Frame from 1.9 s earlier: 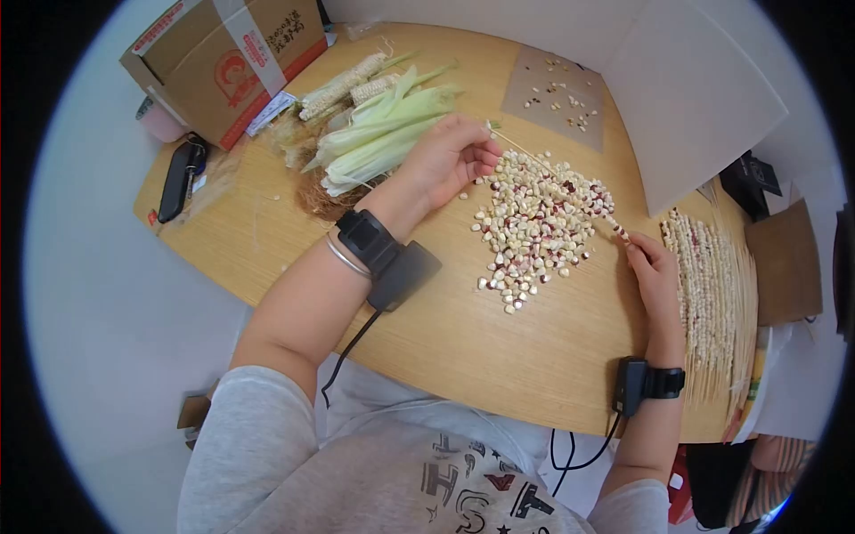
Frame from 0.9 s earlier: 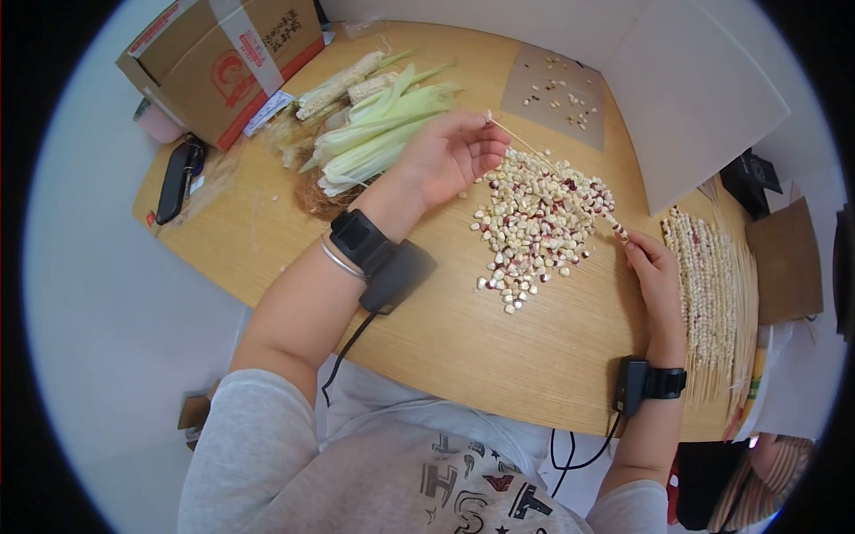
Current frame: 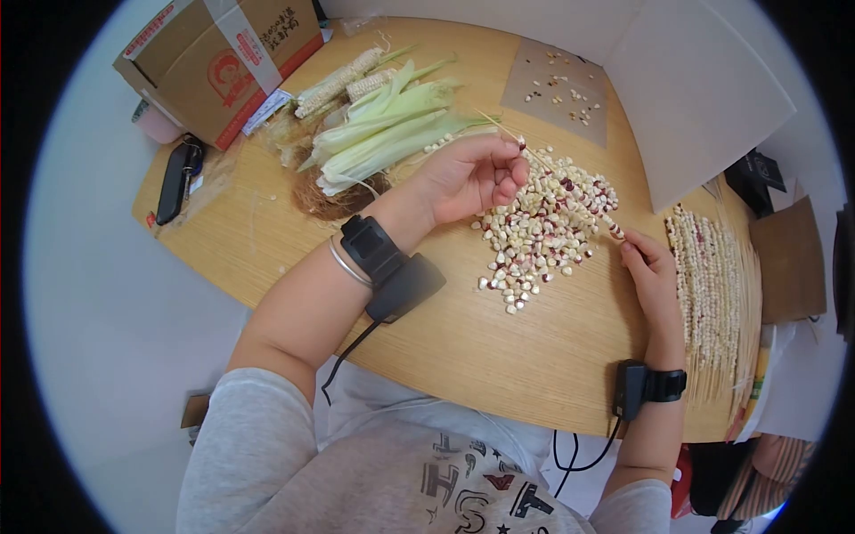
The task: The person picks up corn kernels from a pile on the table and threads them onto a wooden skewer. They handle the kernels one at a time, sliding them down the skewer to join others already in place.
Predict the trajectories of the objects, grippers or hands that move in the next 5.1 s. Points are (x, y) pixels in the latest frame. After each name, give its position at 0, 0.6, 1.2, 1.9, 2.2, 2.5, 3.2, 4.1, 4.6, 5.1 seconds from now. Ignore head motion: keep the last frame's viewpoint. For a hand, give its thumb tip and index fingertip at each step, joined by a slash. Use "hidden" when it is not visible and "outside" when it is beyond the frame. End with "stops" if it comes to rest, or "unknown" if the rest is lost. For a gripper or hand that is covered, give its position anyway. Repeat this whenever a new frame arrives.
pale corn kernel: hidden hidden hidden (510, 141) (489, 135) (483, 135) (470, 129) (472, 132) stops
left hand: (512, 146)/(517, 158) (519, 154)/(522, 156) (539, 225)/(539, 206) (506, 149)/(506, 141) (484, 135)/(489, 130) (479, 137)/(484, 131) (464, 127)/(472, 123) (463, 129)/(470, 124) (463, 129)/(472, 124) (469, 136)/(478, 130)

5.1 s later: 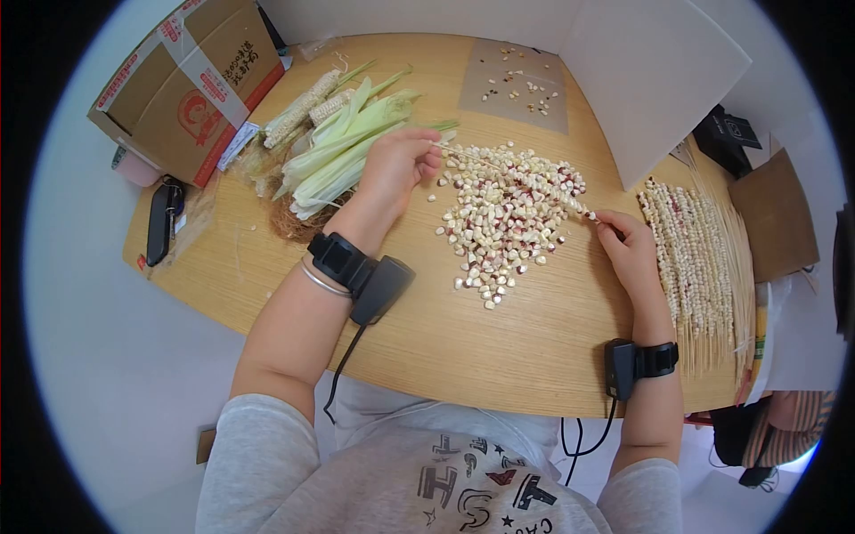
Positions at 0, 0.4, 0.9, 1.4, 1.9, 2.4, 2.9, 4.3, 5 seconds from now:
wooden skewer with corn kernels: (517, 174) (518, 168) (520, 166) (517, 168) (515, 172) (515, 168) (524, 156) (518, 167) (518, 169)
pale corn kernel: (436, 143) (432, 129) (435, 126) (480, 154) (485, 159) (490, 159) hidden hidden hidden
pale corn kernel: hidden hidden hidden hidden hidden hidden hidden (463, 154) (427, 132)
left hand: (427, 144)/(436, 136) (428, 129)/(432, 130) (431, 127)/(431, 129) (475, 157)/(475, 159) (479, 161)/(481, 163) (485, 163)/(490, 166) (477, 183)/(482, 173) (458, 153)/(458, 152) (420, 133)/(426, 128)

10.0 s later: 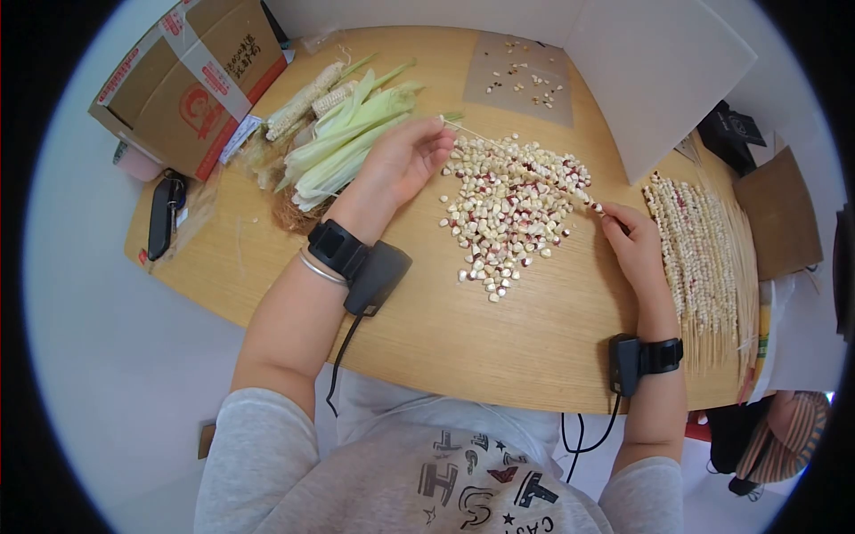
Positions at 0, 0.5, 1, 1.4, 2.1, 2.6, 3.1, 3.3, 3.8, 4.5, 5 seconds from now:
pale corn kernel: (442, 119) (492, 162) hidden hidden hidden hidden hidden hidden hidden hidden hidden
pale corn kernel: hidden hidden hidden hidden (473, 159) (443, 130) (433, 127) stops
left hand: (437, 120)/(439, 123) (478, 157)/(480, 157) (470, 149)/(474, 143) (472, 186)/(477, 176) (471, 170)/(469, 165) (437, 128)/(438, 125) (428, 129)/(431, 120) stops

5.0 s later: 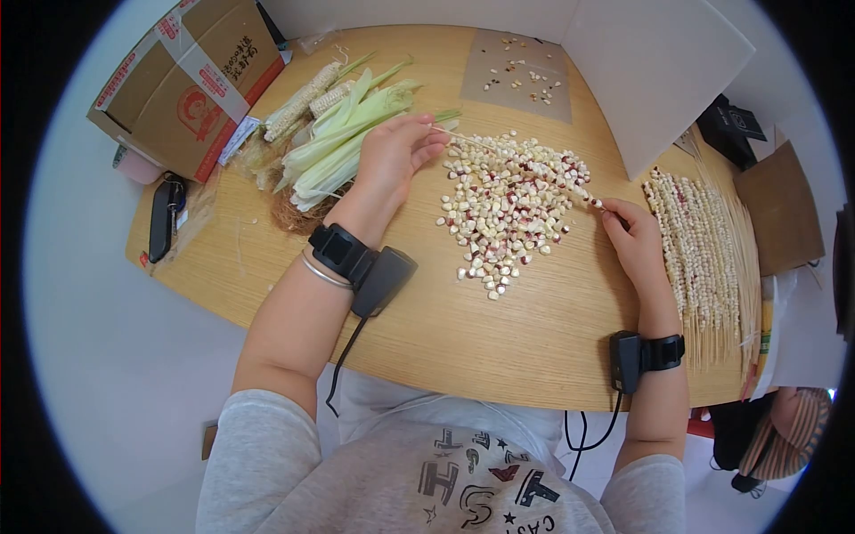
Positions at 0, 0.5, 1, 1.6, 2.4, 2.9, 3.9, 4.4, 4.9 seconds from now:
left hand: (424, 125)/(430, 119) (428, 126)/(434, 121) (428, 117)/(433, 119) (429, 116)/(432, 117) (435, 116)/(435, 119) (435, 113)/(437, 115) (475, 174)/(476, 164) (500, 233)/(500, 212) (494, 198)/(490, 191)

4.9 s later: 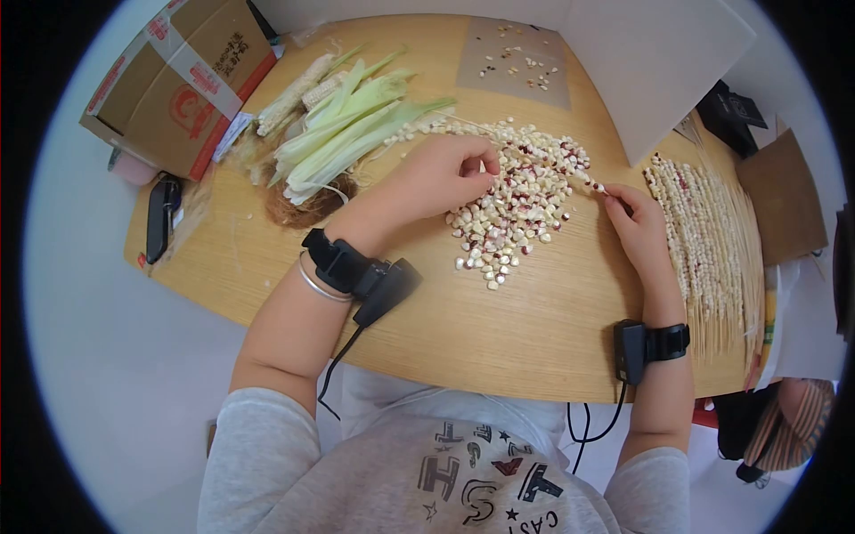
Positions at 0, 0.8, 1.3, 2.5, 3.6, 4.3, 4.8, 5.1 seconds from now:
pale corn kernel: (496, 178) (431, 115) (421, 117) (425, 115) (425, 117) (427, 117) (434, 117) (428, 107)
left hand: (491, 186)/(487, 178) (429, 111)/(431, 112) (414, 116)/(418, 110) (419, 109)/(426, 110) (418, 113)/(426, 111) (421, 114)/(429, 111) (428, 115)/(435, 113) (422, 110)/(426, 105)

